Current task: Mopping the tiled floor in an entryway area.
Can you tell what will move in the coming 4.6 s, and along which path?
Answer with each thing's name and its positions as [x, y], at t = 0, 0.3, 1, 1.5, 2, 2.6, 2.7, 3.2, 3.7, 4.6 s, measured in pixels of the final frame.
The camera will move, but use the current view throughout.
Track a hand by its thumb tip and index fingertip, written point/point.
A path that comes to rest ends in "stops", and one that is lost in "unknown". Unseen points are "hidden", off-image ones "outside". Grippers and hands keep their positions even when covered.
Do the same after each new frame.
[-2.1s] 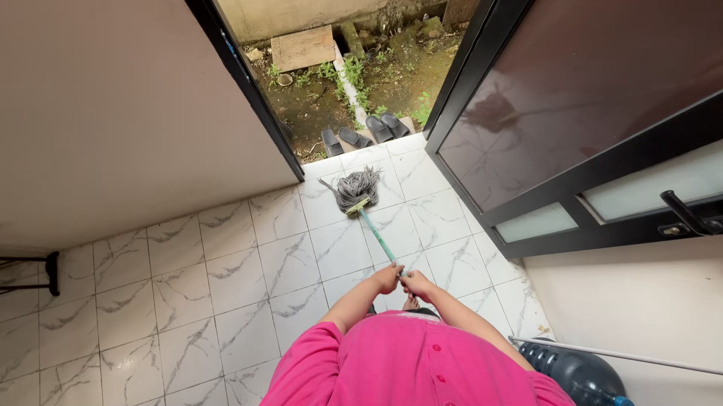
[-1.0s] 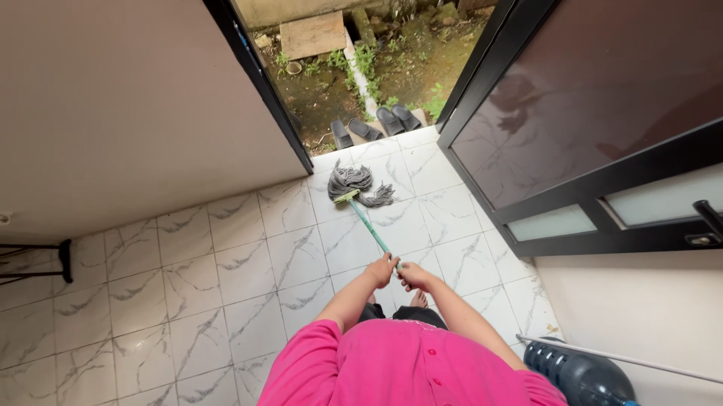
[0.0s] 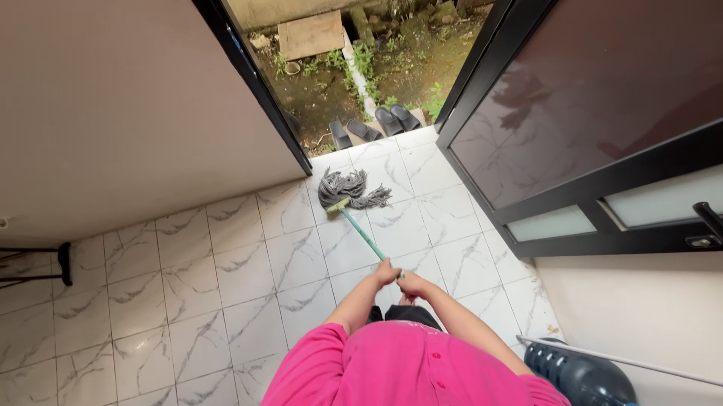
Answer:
gray string mop with green handle: [341, 209] [362, 240] [337, 203] [348, 208] [367, 181] [382, 204] [392, 216] [406, 186] [418, 216] [440, 190]
left hand: [406, 268]/[393, 258] [427, 298]/[414, 292] [383, 262]/[376, 257] [394, 284]/[381, 276] [388, 253]/[381, 246] [413, 283]/[402, 275] [421, 293]/[409, 282] [429, 260]/[420, 254] [448, 303]/[439, 297] [459, 276]/[448, 268]
right hand: [396, 281]/[399, 289] [420, 315]/[426, 323] [372, 276]/[374, 281] [382, 297]/[382, 304] [375, 260]/[374, 269] [402, 294]/[399, 304] [410, 302]/[407, 308] [419, 266]/[417, 273] [436, 310]/[436, 321] [443, 278]/[441, 289]

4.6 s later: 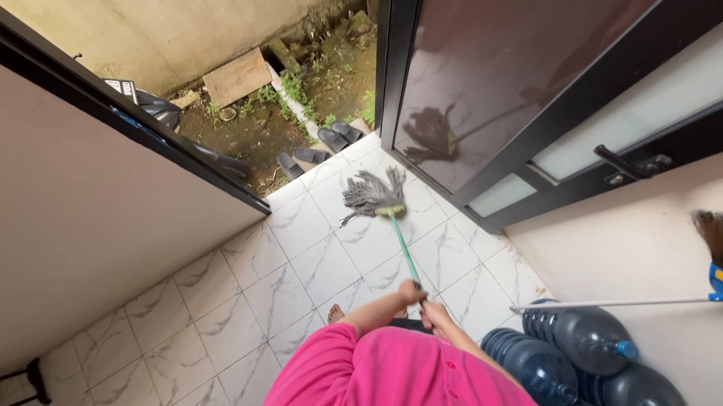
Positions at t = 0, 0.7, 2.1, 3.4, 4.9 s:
gray string mop with green handle: [392, 214] [406, 216] [402, 219] [332, 244] [303, 252]
left hand: [435, 294]/[424, 288] [440, 295]/[433, 293] [445, 301]/[435, 298] [409, 315]/[399, 310] [385, 325]/[369, 318]
right hand: [422, 299]/[422, 311] [429, 300]/[427, 312] [436, 309]/[435, 317] [398, 323]/[403, 327] [370, 315]/[377, 326]

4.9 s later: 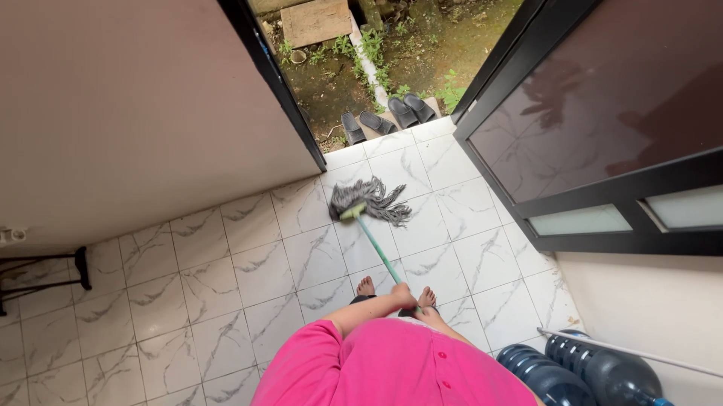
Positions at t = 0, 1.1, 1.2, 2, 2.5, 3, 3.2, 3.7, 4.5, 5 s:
gray string mop with green handle: [356, 214] [324, 241] [317, 230] [349, 260] [354, 189] [370, 243] [366, 230] [355, 190] [391, 214] [382, 184]
left hand: [421, 306]/[406, 295] [419, 314]/[399, 308] [404, 295]/[387, 287] [432, 323]/[415, 316] [402, 263]/[392, 259] [448, 311]/[433, 290] [429, 307]/[414, 305] [406, 257]/[396, 256] [438, 295]/[425, 294] [421, 258]/[410, 253]
right hand: [406, 293]/[408, 305] [406, 312]/[424, 291] [392, 300]/[398, 305] [428, 333]/[429, 336] [393, 273]/[391, 278] [427, 327]/[431, 331] [420, 315]/[423, 324] [397, 266]/[398, 271] [426, 301]/[429, 307] [412, 264]/[411, 269]

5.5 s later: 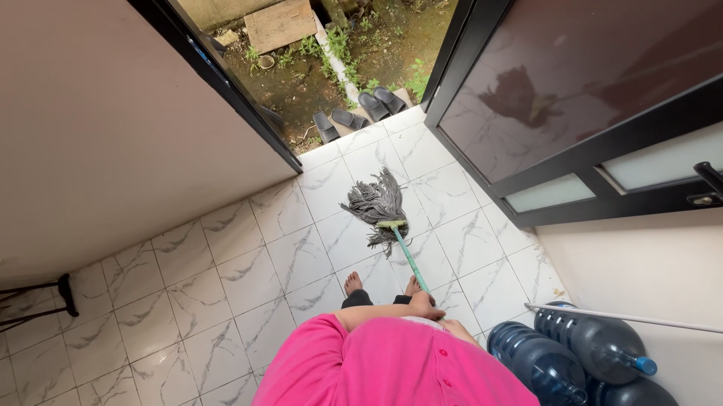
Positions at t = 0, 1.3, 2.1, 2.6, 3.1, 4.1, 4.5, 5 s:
gray string mop with green handle: [393, 228] [407, 209] [416, 192] [423, 183] [431, 183] [446, 187] [463, 230] [447, 183]
left hand: [444, 315]/[433, 309] [451, 297]/[441, 290] [452, 283]/[443, 277] [457, 272]/[450, 271] [458, 276]/[454, 273] [466, 281]/[459, 277] [481, 325]/[474, 317] [468, 274]/[462, 270]
right hand: [436, 320]/[432, 328] [444, 303]/[441, 311] [443, 288]/[446, 300] [450, 279]/[444, 290] [452, 282]/[450, 292] [457, 287]/[455, 295] [469, 328]/[461, 332] [462, 277]/[457, 283]

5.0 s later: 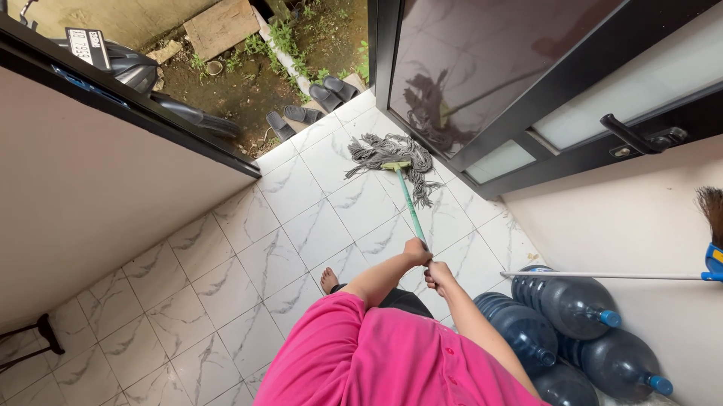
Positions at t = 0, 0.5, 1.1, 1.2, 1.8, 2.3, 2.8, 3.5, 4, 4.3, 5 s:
gray string mop with green handle: [398, 168] [450, 219] [390, 173] [382, 171] [375, 213] [337, 167] [338, 224] [296, 174] [292, 207] [267, 177] [279, 225]
left hand: [433, 255]/[428, 252] [459, 310]/[453, 307] [430, 264]/[425, 259] [425, 259]/[419, 256] [435, 300]/[421, 293] [396, 241]/[388, 234] [416, 300]/[408, 290] [366, 239]/[357, 231] [366, 253]/[359, 248] [336, 226]/[331, 218] [362, 261]/[356, 258]
right hand: [426, 260]/[423, 267] [452, 309]/[444, 313] [422, 270]/[422, 276] [418, 267]/[419, 273] [427, 305]/[433, 310] [388, 248]/[391, 260] [417, 309]/[420, 311] [363, 248]/[371, 260] [371, 277]/[382, 281] [333, 235]/[340, 246] [357, 275]/[366, 278]

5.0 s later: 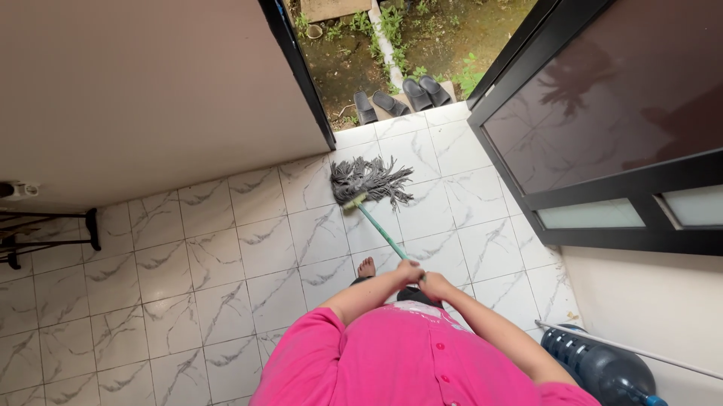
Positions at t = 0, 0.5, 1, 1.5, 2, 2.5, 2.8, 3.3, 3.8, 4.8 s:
gray string mop with green handle: [357, 204] [337, 179] [344, 221] [321, 186] [360, 213] [365, 165] [366, 167] [374, 194] [378, 153] [409, 145]
left hand: [430, 268]/[421, 262] [396, 227]/[389, 219] [424, 275]/[412, 272] [383, 233]/[376, 226] [428, 276]/[417, 275] [413, 242]/[405, 232] [419, 243]/[410, 235] [427, 275]/[415, 264] [410, 238]/[405, 230] [432, 230]/[428, 222]
right hand: [418, 279]/[424, 284] [390, 237]/[399, 246] [414, 287]/[418, 288] [379, 244]/[382, 248] [424, 299]/[425, 299] [403, 250]/[403, 261] [409, 247]/[410, 260] [415, 285]/[414, 287] [401, 239]/[400, 250] [424, 231]/[420, 242]

